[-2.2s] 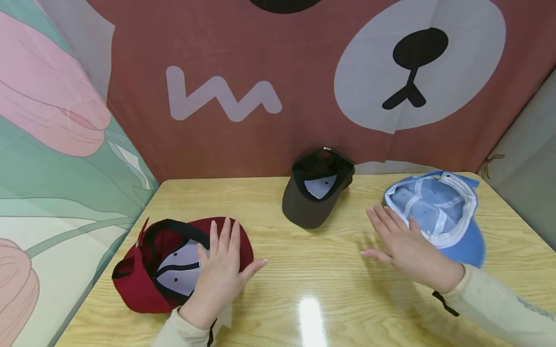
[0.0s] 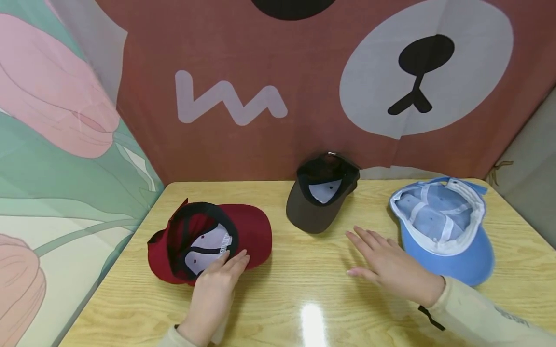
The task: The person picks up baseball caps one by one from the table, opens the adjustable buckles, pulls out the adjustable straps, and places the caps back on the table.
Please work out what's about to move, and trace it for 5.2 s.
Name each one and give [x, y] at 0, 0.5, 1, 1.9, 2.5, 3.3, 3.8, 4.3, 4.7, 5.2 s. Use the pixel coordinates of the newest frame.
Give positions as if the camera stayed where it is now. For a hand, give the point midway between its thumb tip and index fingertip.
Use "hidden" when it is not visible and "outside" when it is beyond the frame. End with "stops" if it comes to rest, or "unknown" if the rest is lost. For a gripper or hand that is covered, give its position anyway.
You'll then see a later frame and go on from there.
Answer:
red baseball cap: [208, 242] [221, 229] [233, 227] [257, 230] [276, 233] [294, 235] [308, 232] [313, 222] [314, 218] [307, 228]
left hand: [243, 263] [254, 262] [262, 268] [285, 284] [298, 297] [308, 295] [284, 268] [253, 233] [257, 231] [257, 240]
right hand: [349, 253] [347, 250] [344, 249] [335, 237] [331, 231] [342, 235] [363, 234] [375, 231] [377, 235] [378, 241]

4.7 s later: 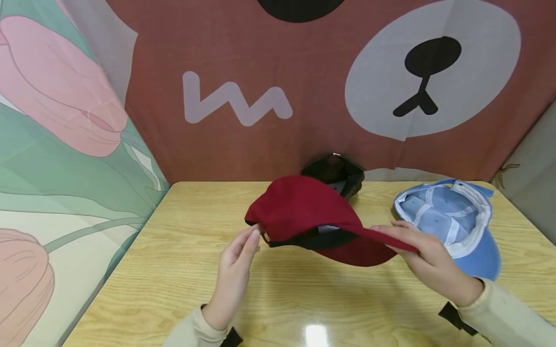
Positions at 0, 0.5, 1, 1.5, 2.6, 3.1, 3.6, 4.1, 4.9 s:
red baseball cap: [320, 218] [313, 228] [313, 232] [297, 217] [316, 217] [336, 219] [343, 225] [341, 230] [340, 234]
left hand: [262, 230] [263, 239] [264, 228] [256, 193] [298, 237] [315, 246] [321, 243] [323, 263] [323, 241]
right hand: [382, 235] [383, 241] [382, 233] [367, 228] [338, 206] [343, 214] [339, 224] [337, 234] [335, 219]

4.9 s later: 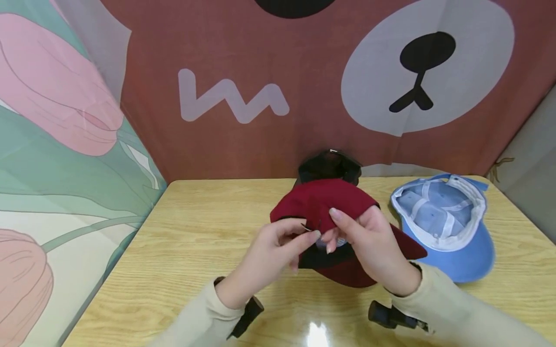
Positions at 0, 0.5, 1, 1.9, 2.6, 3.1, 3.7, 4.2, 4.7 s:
red baseball cap: [337, 229] [318, 244] [308, 243] [320, 243] [319, 253] stops
left hand: [320, 237] [293, 209] [292, 205] [302, 204] [306, 206] [307, 206] [309, 211] stops
right hand: [332, 214] [325, 223] [306, 205] [322, 199] [327, 200] [326, 197] [330, 200] stops

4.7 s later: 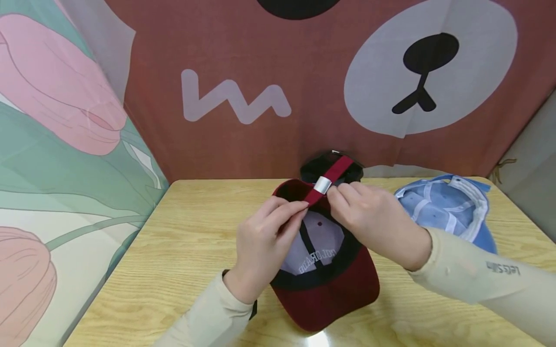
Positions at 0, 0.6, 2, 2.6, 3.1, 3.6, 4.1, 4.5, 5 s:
red baseball cap: [320, 254] [315, 230] stops
left hand: [308, 210] [305, 196] [298, 193] [297, 197] [296, 197] [295, 198] [292, 200] stops
right hand: [336, 199] [336, 186] [336, 175] [335, 178] [338, 178] [339, 176] [335, 174] [337, 173] [339, 172]

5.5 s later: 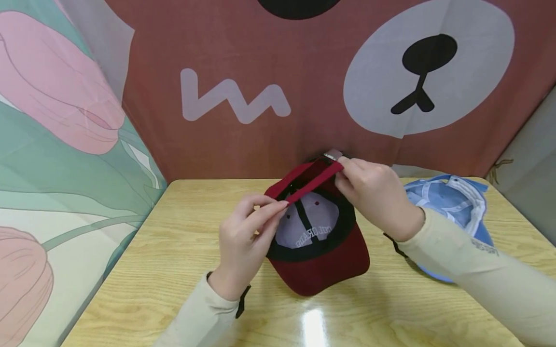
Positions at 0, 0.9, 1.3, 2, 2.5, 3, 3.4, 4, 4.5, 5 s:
red baseball cap: [315, 227] [309, 213] [305, 205] [299, 211] [292, 206] [287, 203] [283, 201] [279, 202] [269, 205] [263, 210]
left hand: [288, 210] [300, 225] [271, 211] [265, 217] [256, 217] [251, 216] [246, 216] [244, 217] [227, 217] [200, 210]
right hand: [343, 173] [339, 171] [338, 168] [340, 166] [337, 183] [334, 199] [341, 200] [343, 223] [325, 228] [314, 233]

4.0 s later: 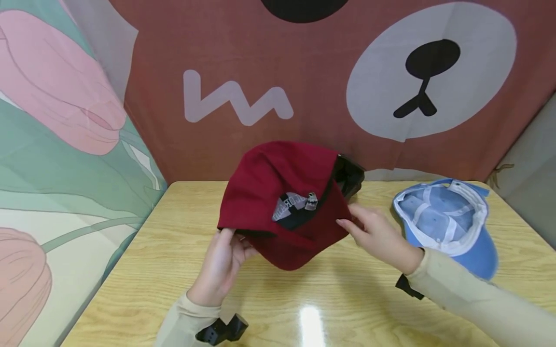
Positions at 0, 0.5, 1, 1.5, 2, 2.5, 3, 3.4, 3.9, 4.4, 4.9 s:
red baseball cap: [285, 204] [274, 207] [267, 212] [262, 221] [263, 235] [260, 241] [255, 240] stops
left hand: [247, 219] [230, 219] [203, 212] [208, 212] [218, 214] [221, 216] [222, 217] [224, 218] [226, 218] [228, 220] [233, 222]
right hand: [347, 226] [328, 231] [318, 236] [311, 240] [295, 247] [291, 251] [285, 251] [300, 244] [326, 240] [332, 235] [333, 225]

